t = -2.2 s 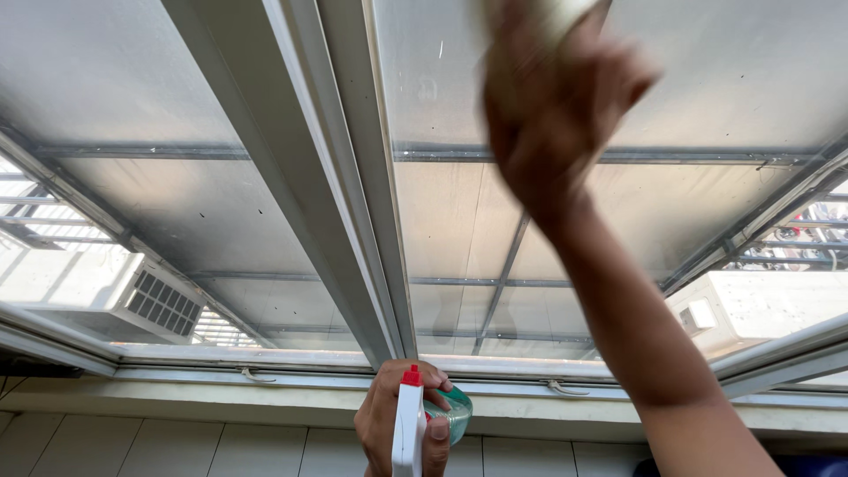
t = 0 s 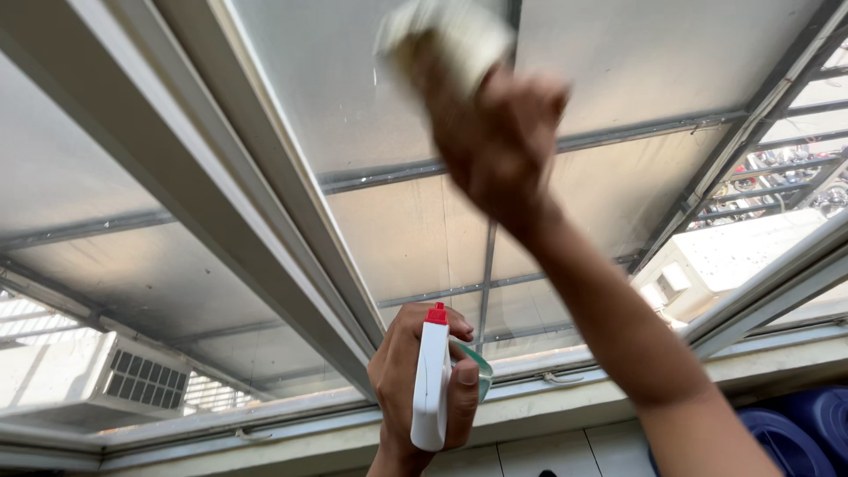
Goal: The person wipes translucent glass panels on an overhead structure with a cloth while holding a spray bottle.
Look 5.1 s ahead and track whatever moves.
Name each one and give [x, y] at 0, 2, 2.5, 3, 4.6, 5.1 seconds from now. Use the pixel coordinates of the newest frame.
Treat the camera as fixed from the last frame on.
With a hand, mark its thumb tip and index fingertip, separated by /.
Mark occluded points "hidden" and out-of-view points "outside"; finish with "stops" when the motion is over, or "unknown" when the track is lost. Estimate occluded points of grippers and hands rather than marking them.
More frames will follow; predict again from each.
spray bottle with white head and red nozzle: [440, 378] [415, 457] [380, 452] [378, 434] [802, 334] [715, 373]
pale yellow cleaning cloth: [445, 44] [407, 112] [339, 164] [372, 201] outside [743, 123]
left hand: [473, 353]/[458, 327] [427, 434]/[419, 412] [400, 431]/[395, 399] [390, 417]/[394, 398] outside/[812, 269] [760, 370]/[711, 332]
right hand: [447, 102]/[444, 66] [397, 133]/[368, 113] [345, 198]/[320, 185] [376, 226]/[364, 214] outside [733, 153]/[776, 121]

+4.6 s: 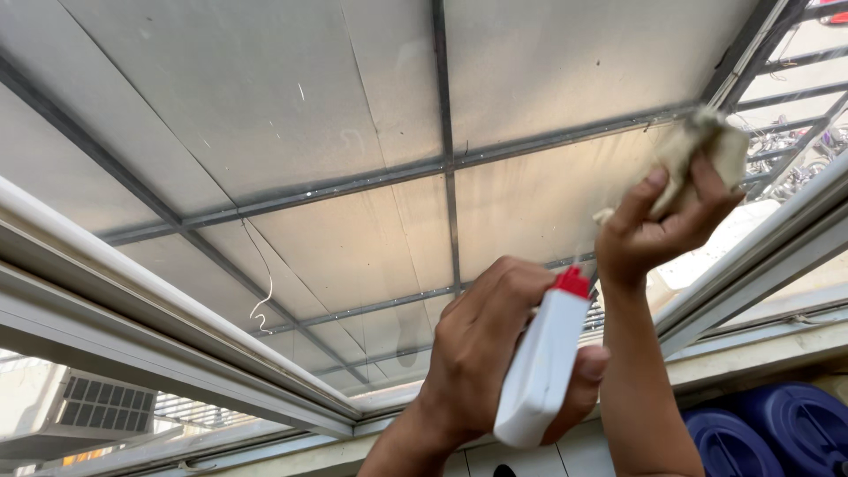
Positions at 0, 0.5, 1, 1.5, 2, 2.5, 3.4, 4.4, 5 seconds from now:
spray bottle with white head and red nozzle: [543, 364] [511, 400] [438, 433] [427, 443] [436, 449] [392, 446] [427, 424] [618, 405] outside
pale yellow cleaning cloth: [696, 159] [526, 139] [418, 146] [528, 79] hidden hidden [491, 203] hidden outside
left hand: [604, 343]/[556, 294] [544, 395]/[522, 353] [453, 421]/[442, 392] [441, 426]/[435, 398] [453, 436]/[446, 404] [406, 434]/[404, 404] [443, 415]/[439, 393] [643, 387]/[609, 371] outside
right hand: [671, 165]/[702, 142] [527, 168]/[551, 136] [459, 166]/[470, 138] [499, 165]/[521, 139] [547, 50]/[603, 2] [561, 34]/[612, 5] [492, 217]/[498, 202] unknown

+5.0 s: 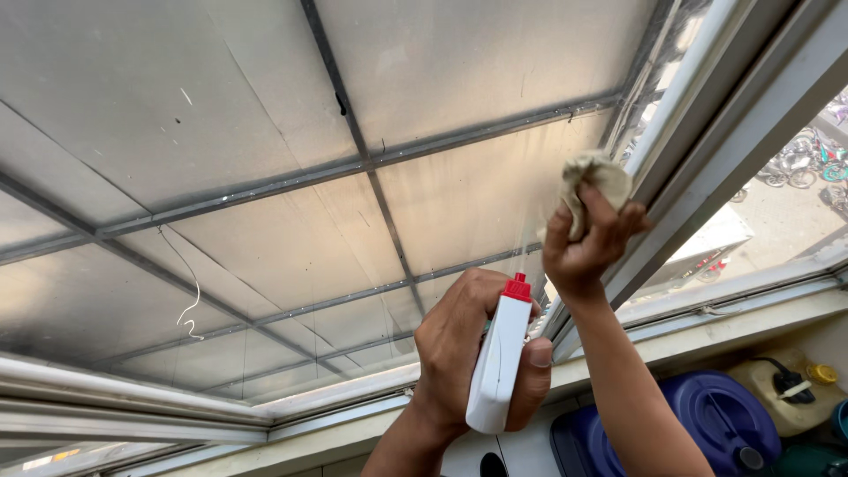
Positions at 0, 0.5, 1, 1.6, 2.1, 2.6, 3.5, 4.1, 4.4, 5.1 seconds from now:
spray bottle with white head and red nozzle: [498, 360] [404, 417] [297, 430] [277, 430] [328, 422] [390, 411] [395, 392] [381, 374] [362, 373] [324, 405]
pale yellow cleaning cloth: [594, 186] [396, 145] [354, 150] [312, 154] [436, 116] [470, 120] [605, 105] [566, 47] [398, 229] [555, 163]
left hand: [535, 330]/[516, 303] [429, 423]/[425, 380] [307, 428]/[315, 399] [283, 416]/[300, 398] [343, 406]/[351, 384] [407, 389]/[406, 366] [411, 363]/[402, 348] [394, 341]/[382, 328] [377, 346]/[368, 330] [343, 370]/[339, 354]
right hand: [566, 200]/[588, 181] [427, 175]/[442, 145] unknown

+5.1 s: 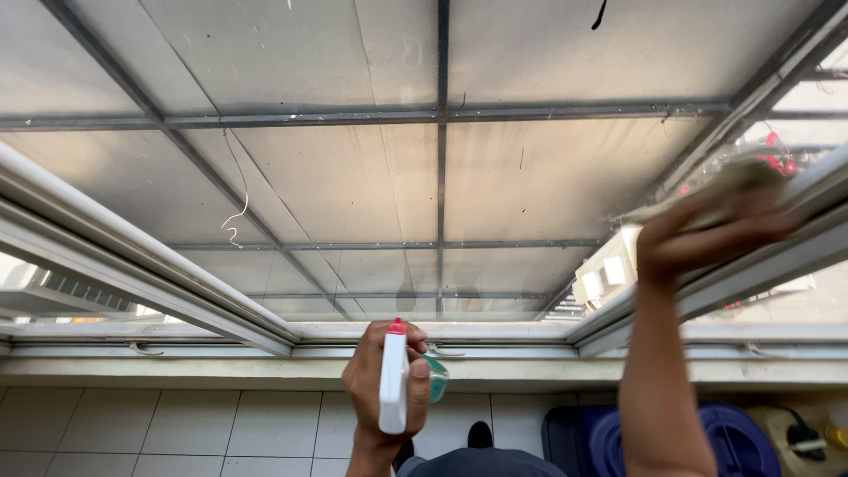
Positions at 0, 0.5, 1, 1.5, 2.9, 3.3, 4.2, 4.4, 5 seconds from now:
spray bottle with white head and red nozzle: [401, 379] [446, 364] [447, 353] [421, 389] [160, 410] [152, 403] [209, 377] [213, 384] [178, 429]
pale yellow cleaning cloth: [722, 192] [654, 210] [530, 187] [486, 175] [369, 188] [225, 229] [436, 312] [444, 278] [372, 243]
left hand: [429, 350]/[422, 330] [484, 345]/[477, 324] [470, 329]/[458, 314] [437, 366]/[427, 350] [185, 384]/[189, 368] [171, 379]/[180, 358] [229, 358]/[229, 343] [239, 365]/[240, 345] [203, 402]/[204, 384]
right hand: [619, 183]/[647, 170] [634, 218]/[665, 209] [534, 204]/[540, 212] [497, 195]/[496, 191] [333, 202]/[318, 203] [231, 239]/[236, 252] [429, 324]/[484, 304] [429, 286]/[498, 277] [346, 248]/[329, 233]

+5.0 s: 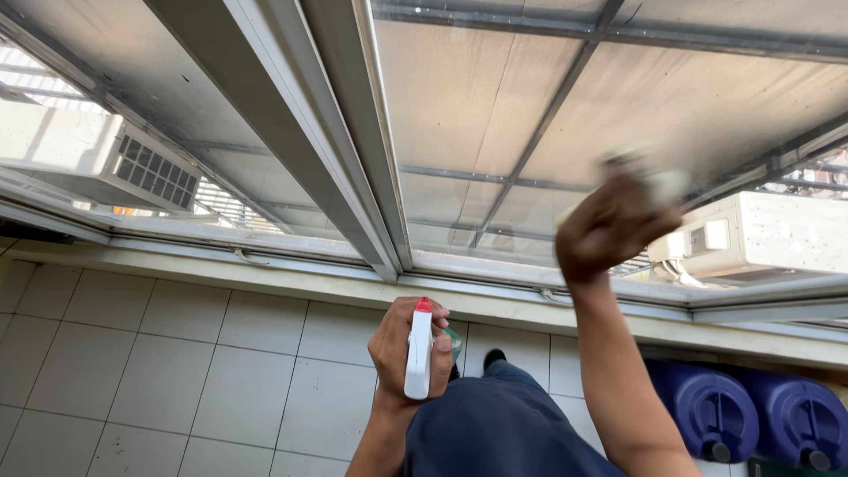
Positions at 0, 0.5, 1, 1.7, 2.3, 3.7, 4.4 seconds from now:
spray bottle with white head and red nozzle: [423, 351] [445, 354] [487, 360] [427, 353] [352, 329] [398, 317] [587, 320]
pale yellow cleaning cloth: [639, 183] [577, 182] [509, 181] [506, 199] [494, 209] [523, 164] [792, 178]
left hand: [451, 329]/[439, 309] [475, 330]/[463, 310] [509, 336]/[493, 316] [451, 322]/[440, 302] [381, 310]/[377, 291] [428, 309]/[429, 290] [624, 310]/[603, 286]
right hand: [586, 184]/[585, 164] [552, 188]/[542, 172] [502, 191]/[485, 176] [499, 201]/[480, 189] [480, 207]/[469, 200] [512, 190]/[513, 173] [746, 189]/[841, 183]

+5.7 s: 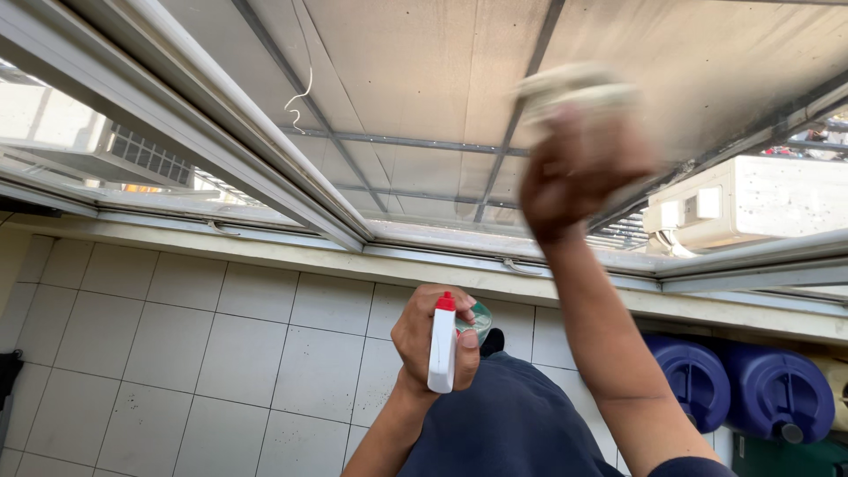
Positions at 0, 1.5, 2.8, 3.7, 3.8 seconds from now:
spray bottle with white head and red nozzle: [448, 343] [362, 334] [570, 353] [806, 353] [803, 361]
pale yellow cleaning cloth: [576, 99] [671, 152] outside outside outside
left hand: [471, 324]/[460, 300] [389, 321]/[385, 298] [604, 334]/[590, 309] [847, 352]/[832, 316] [843, 351]/[825, 319]
right hand: [552, 148]/[564, 130] [657, 167]/[700, 152] outside outside outside

